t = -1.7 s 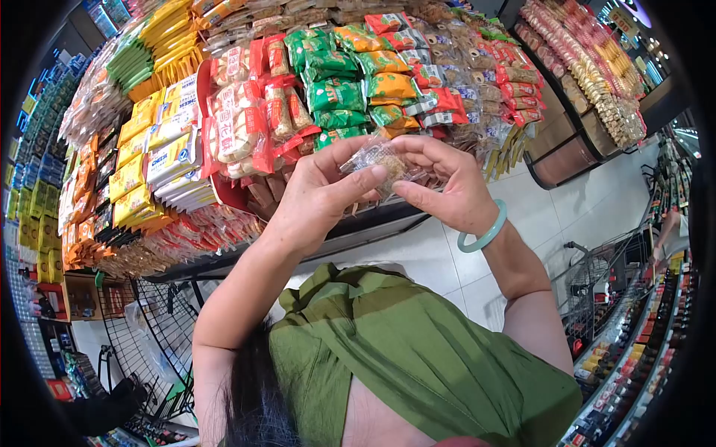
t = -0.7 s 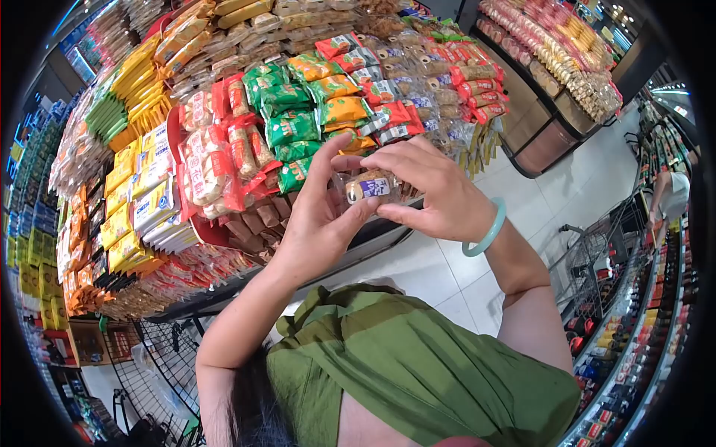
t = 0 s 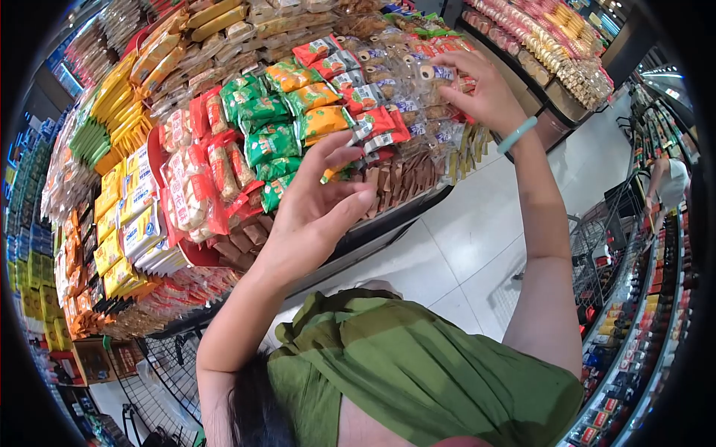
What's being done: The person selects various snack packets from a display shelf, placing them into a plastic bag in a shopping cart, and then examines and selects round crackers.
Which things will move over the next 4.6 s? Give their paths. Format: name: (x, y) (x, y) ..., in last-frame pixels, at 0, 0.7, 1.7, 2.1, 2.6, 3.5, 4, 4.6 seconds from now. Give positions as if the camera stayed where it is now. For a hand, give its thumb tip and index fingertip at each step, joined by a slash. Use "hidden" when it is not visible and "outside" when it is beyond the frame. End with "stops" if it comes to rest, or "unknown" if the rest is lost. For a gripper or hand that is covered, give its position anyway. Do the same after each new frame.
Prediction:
left hand: (370, 195)/(350, 135) (358, 221)/(360, 196) (321, 237)/(327, 218) (296, 246)/(305, 232) (140, 352)/(144, 340) (209, 388)/(209, 382) (208, 381)/(209, 378) (203, 382)/(204, 380)
right hand: (446, 91)/(438, 63) (440, 86)/(431, 66) (440, 81)/(428, 73) (452, 87)/(443, 79) (227, 341)/(216, 344) (167, 398)/(162, 400) stops

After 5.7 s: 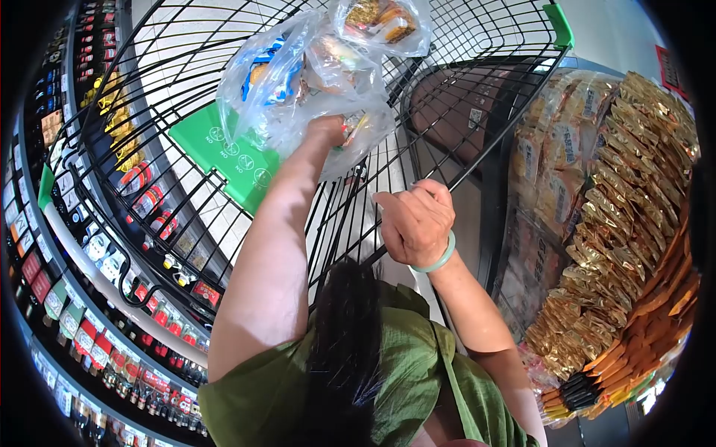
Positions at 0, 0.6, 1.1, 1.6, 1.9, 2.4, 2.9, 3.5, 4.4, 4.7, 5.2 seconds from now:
red and silver snack packet: hidden (351, 133) (358, 132) (395, 219) (457, 299) (503, 399) (504, 446) (537, 437) (527, 425) stops
red and silver snack packet: hidden (327, 109) (328, 128) (358, 190) (432, 290) (513, 403) (506, 441) (492, 437) (494, 430) stops
left hand: (341, 138)/(339, 129) (347, 112)/(343, 103) (349, 129)/(343, 119) (396, 209)/(395, 178) (466, 312)/(470, 272) (517, 402)/(520, 390) (519, 439)/(514, 434) (509, 434)/(504, 429) (511, 427)/(504, 423) stops
right hand: (392, 214)/(383, 195) (392, 214)/(387, 201) (392, 219)/(389, 211) (404, 253)/(448, 218) (443, 335)/(490, 303) (490, 412)/(521, 409) outside (531, 439)/(539, 439) (521, 429)/(530, 428) stops

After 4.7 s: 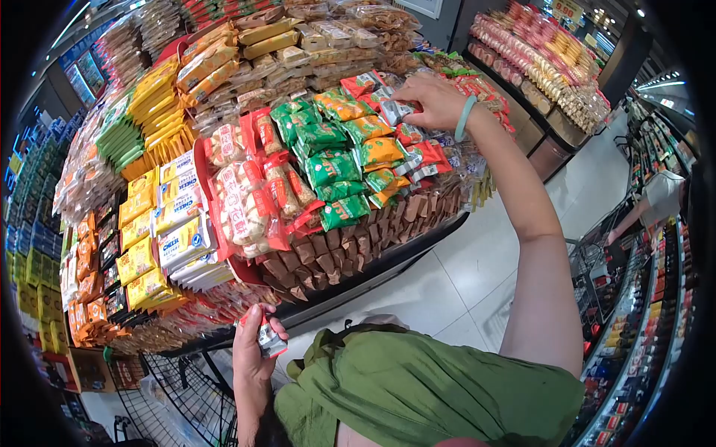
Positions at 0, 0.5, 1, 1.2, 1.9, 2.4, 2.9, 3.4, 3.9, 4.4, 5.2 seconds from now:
red and silver snack packet: (266, 336) (270, 336) (274, 321) (274, 312) (281, 316) (296, 307) (335, 290) (419, 122) (410, 131) (407, 133) hidden
left hand: (251, 305)/(268, 309) (256, 307)/(272, 309) (253, 293)/(274, 289) (244, 289)/(264, 274) (263, 315)/(272, 307) (287, 310)/(291, 304) (326, 278)/(324, 257) (331, 281)/(334, 263) (330, 286)/(337, 278) (335, 288)/(343, 283) (264, 323)/(276, 317)
right hand: (407, 117)/(394, 99) (402, 118)/(388, 101) (386, 168)/(377, 154) (322, 301)/(318, 282) (283, 331)/(285, 328) (305, 323)/(311, 299) (357, 303)/(344, 267) (432, 139)/(429, 111) (426, 139)/(415, 117) (427, 137)/(416, 127) (339, 319)/(327, 314)

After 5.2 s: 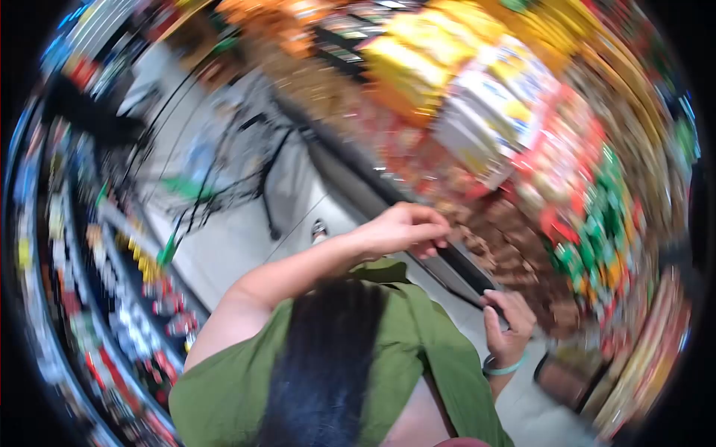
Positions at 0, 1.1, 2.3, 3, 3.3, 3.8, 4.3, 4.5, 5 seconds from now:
white and yellow cheese cracker packet: hidden (244, 161) (232, 160) (202, 135) (204, 121) (204, 118) (202, 119) (202, 117) (204, 108)
green snack packet: hidden hidden hidden hidden (207, 151) (226, 161) (242, 169) (231, 163) (216, 145)
left hand: (444, 227)/(448, 233) (236, 172)/(239, 172) (235, 169)/(237, 171) (204, 136)/(206, 139) (209, 134)/(216, 142) (247, 183)/(252, 181) (242, 169)/(246, 172) (231, 155)/(238, 158) (220, 139)/(226, 141)
right hand: (488, 307)/(491, 294) (207, 141)/(201, 136) (206, 140)/(206, 139) (212, 143)/(209, 128) (207, 131)/(210, 117) (206, 128)/(208, 114) (205, 128)/(207, 113) (205, 126)/(207, 111) (202, 118)/(210, 106)

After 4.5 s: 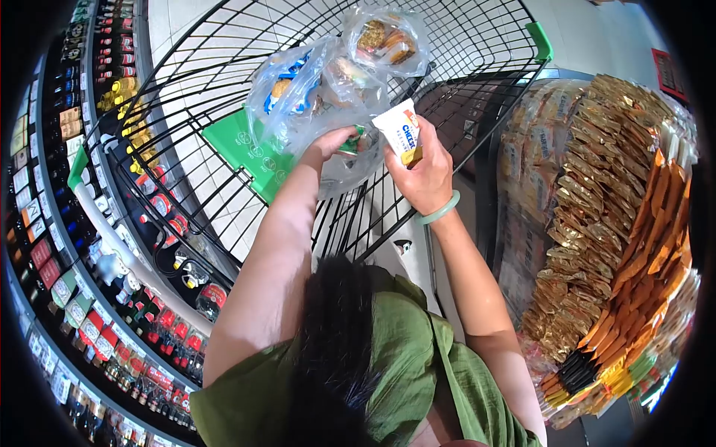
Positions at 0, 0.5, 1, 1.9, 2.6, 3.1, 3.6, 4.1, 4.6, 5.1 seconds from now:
white and yellow cheese cracker packet: (402, 133) (435, 145) (500, 310) (515, 435) (546, 446) (599, 390) (598, 379) stops
green snack packet: (352, 141) (363, 140) (484, 249) (534, 425) outside outside (527, 438) (525, 443) outside outside
left hand: (359, 130)/(366, 138) (380, 139)/(382, 140) (487, 276)/(483, 245) (525, 425)/(526, 410) outside/(535, 444) (539, 439)/(535, 432) (537, 430)/(533, 423) (533, 438)/(539, 424) outside/(549, 437) outside/(522, 442)
right hand: (392, 149)/(413, 115) (413, 160)/(438, 131) (473, 313)/(515, 291) (500, 432)/(524, 430) (537, 446)/(552, 445) (591, 394)/(600, 389) (589, 385)/(597, 380) (575, 429)/(584, 420) outside/(528, 439) outside/(530, 446)

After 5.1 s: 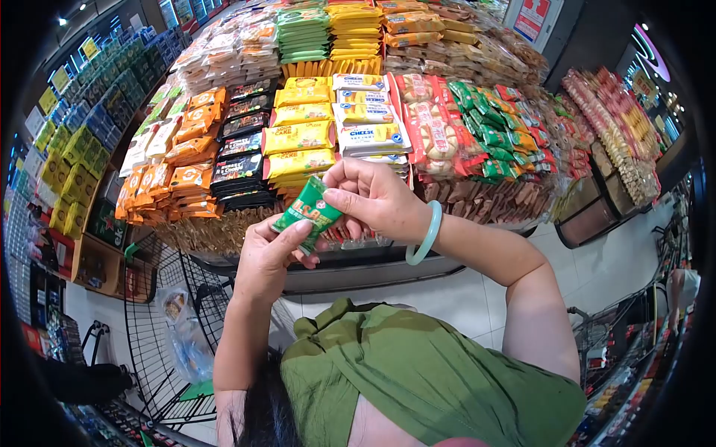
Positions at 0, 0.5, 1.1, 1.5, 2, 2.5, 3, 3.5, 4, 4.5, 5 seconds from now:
green snack packet: (309, 213) (327, 208) (334, 215) (340, 222) (363, 202) (494, 85) (493, 95) (494, 106) (497, 127) stops
left hand: (309, 222)/(320, 222) (318, 231)/(324, 221) (318, 216)/(328, 216) (340, 212)/(343, 226) (343, 186)/(358, 205) (345, 208)/(354, 218) (348, 226)/(357, 234) (348, 232)/(356, 240) (350, 238)/(359, 245) (349, 243)/(358, 250) (347, 248)/(355, 255)
right hand: (326, 199)/(323, 197) (335, 210)/(327, 205) (342, 233)/(337, 169) (352, 240)/(339, 201) (375, 213)/(362, 177) (494, 98)/(495, 78) (498, 102)/(494, 84) (501, 115)/(496, 96) (505, 139)/(501, 120) (506, 133)/(503, 117) (504, 126)/(506, 122)

